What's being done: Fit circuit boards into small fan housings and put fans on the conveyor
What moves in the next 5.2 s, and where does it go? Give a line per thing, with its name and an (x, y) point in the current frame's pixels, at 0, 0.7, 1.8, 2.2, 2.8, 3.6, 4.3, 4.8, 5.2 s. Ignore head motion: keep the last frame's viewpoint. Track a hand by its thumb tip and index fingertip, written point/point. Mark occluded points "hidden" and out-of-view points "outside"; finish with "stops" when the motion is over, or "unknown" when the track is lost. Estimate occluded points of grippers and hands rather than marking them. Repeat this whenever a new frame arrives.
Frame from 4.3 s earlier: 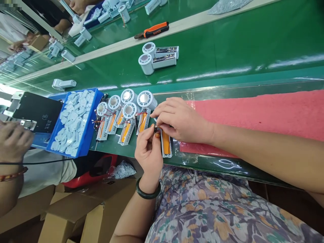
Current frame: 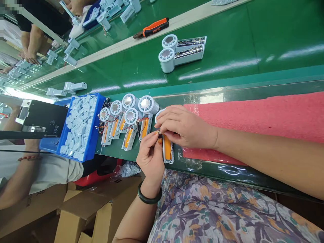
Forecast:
open fan housing with orange battery: (168, 145) (170, 145) (166, 140) (165, 141) (164, 141) (164, 142) (170, 134) stops
small black circuit board: (160, 137) (160, 137) (157, 143) (156, 146) (154, 143) (153, 138) hidden hidden hidden
light blue handheld fan: (180, 58) (180, 58) (180, 58) (180, 58) (180, 58) (180, 58) (180, 58) (180, 58) (227, 62)
left hand: (160, 140)/(159, 136) (159, 140)/(159, 136) (161, 149)/(152, 136) (160, 150)/(151, 138) (155, 146)/(148, 138) (156, 141)/(151, 132) (164, 151)/(155, 137) unknown
right hand: (163, 131)/(161, 135) (163, 131)/(161, 136) (167, 123)/(158, 121) (166, 124)/(158, 119) (164, 124)/(158, 117) (166, 123)/(160, 122) (179, 98)/(171, 95) unknown

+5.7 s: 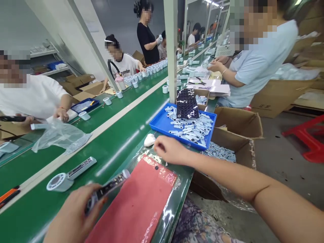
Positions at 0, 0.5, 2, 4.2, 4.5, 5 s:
light blue handheld fan: (105, 190) (128, 209) (142, 208) (113, 149) stops
light blue handheld fan: (71, 175) (71, 175) (71, 175) (125, 208) (138, 207) (131, 221)
small light blue cover plate: (154, 146) (128, 210) (141, 212) hidden hidden hidden
small light blue cover plate: hidden hidden hidden (148, 187) (150, 181) (131, 220)
left hand: (101, 197)/(100, 191) (129, 214)/(128, 200) (138, 221)/(141, 213) (116, 227)/(121, 214) (134, 227)/(131, 208) (129, 224)/(130, 223)
right hand: (155, 149)/(154, 149) (132, 201)/(126, 210) (145, 215)/(133, 212) (153, 194)/(148, 189) (152, 185)/(152, 184) (135, 214)/(138, 217)

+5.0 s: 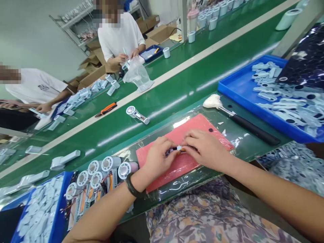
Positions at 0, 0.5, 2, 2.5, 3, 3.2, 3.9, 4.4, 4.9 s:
light blue handheld fan: (172, 150) (180, 157) (151, 107) stops
light blue handheld fan: (65, 160) (65, 160) (65, 160) (41, 151) (168, 142) (178, 148) (169, 147) (178, 155) (178, 156)
small light blue cover plate: (178, 148) (183, 156) hidden hidden hidden hidden hidden hidden hidden
small light blue cover plate: hidden hidden hidden hidden (191, 124) (189, 131) (176, 145) (182, 154) (180, 155)
left hand: (176, 149)/(177, 149) (180, 161)/(183, 155) (79, 141)/(82, 132) (81, 146)/(76, 141) (168, 149)/(163, 141) (174, 153)/(173, 147) (174, 147)/(176, 145) (179, 159)/(180, 152) (177, 159)/(181, 154)
right hand: (183, 146)/(182, 149) (185, 158)/(177, 153) unknown

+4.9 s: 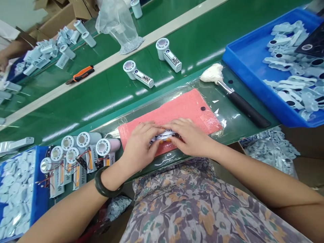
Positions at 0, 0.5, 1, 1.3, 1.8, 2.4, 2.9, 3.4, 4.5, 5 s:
open fan housing with orange battery: (105, 155) (105, 155) (105, 155) (105, 155) (105, 155) (108, 169) (111, 170) stops
small black circuit board: (101, 172) (101, 172) (101, 172) (101, 172) (101, 172) (101, 172) (101, 173) (96, 178) (99, 178) (101, 178)
light blue handheld fan: (162, 136) (162, 137) (164, 134) (118, 89) (109, 90) stops
left hand: (161, 139)/(166, 134) (160, 140)/(166, 133) (155, 140)/(160, 133) (111, 88)/(120, 89) (96, 122)/(101, 112) (114, 183)/(107, 180) (103, 177)/(101, 168) (98, 180)/(88, 168) (98, 170)/(96, 167) (101, 170)/(96, 167)
right hand: (168, 138)/(161, 131) (167, 139)/(162, 134) (169, 134)/(163, 124) (173, 129)/(167, 121) (161, 130)/(156, 129) (97, 164)/(95, 163) (106, 163)/(102, 164) (103, 163)/(100, 162) (105, 161)/(102, 166) (104, 161)/(104, 167)

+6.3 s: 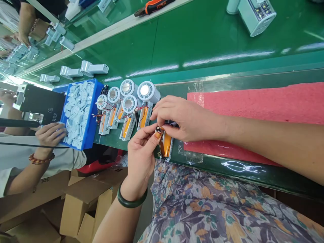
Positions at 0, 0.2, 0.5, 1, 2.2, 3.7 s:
open fan housing with orange battery: (167, 142) (168, 143) (168, 144) (168, 142) (167, 134) (166, 115)
small black circuit board: (161, 144) (162, 144) (162, 145) (162, 145) (157, 139) (154, 125)
left hand: (164, 134)/(156, 126) (165, 133)/(159, 126) (165, 134)/(158, 126) (164, 135)/(157, 126) (165, 149)/(155, 130) (154, 134)/(152, 123)
right hand: (165, 125)/(164, 131) (165, 126)/(164, 131) (166, 125)/(165, 131) (163, 126)/(162, 130) (175, 129)/(156, 114) (173, 104)/(159, 92)

